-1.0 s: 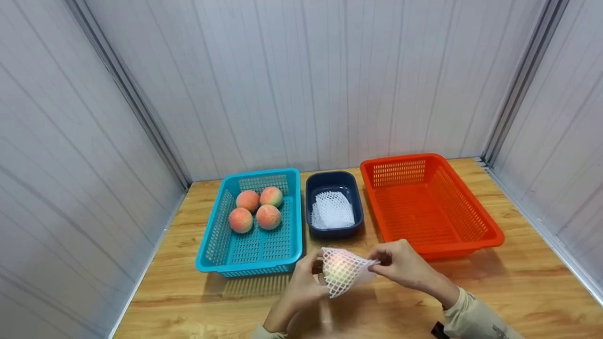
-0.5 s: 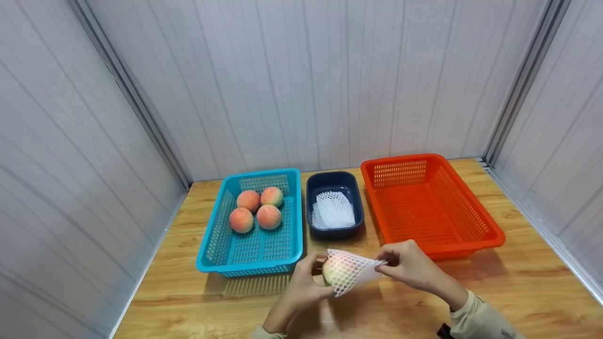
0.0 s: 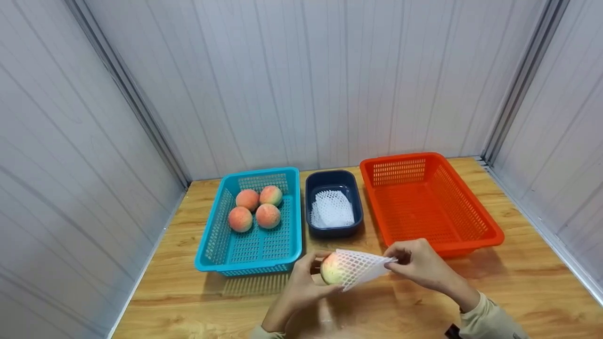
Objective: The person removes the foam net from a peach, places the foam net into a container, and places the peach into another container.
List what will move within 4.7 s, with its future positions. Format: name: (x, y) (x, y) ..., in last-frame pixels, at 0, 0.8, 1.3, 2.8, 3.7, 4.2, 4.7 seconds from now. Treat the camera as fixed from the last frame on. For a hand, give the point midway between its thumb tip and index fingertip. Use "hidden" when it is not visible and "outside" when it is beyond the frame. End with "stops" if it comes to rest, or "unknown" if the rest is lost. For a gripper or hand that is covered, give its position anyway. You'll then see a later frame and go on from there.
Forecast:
pink and yellow peach: (336, 269) (336, 271) (334, 272) (329, 278) (300, 254) (282, 234) (270, 214)
white foam net: (360, 267) (373, 266) (376, 262) (352, 226) (341, 207) (345, 198) (345, 193)
left hand: (334, 268) (333, 271) (335, 271) (332, 277) (304, 253) (286, 233) (273, 212)
right hand: (381, 263) (393, 260) (397, 258) (374, 229) (357, 221) (356, 214) (354, 209)

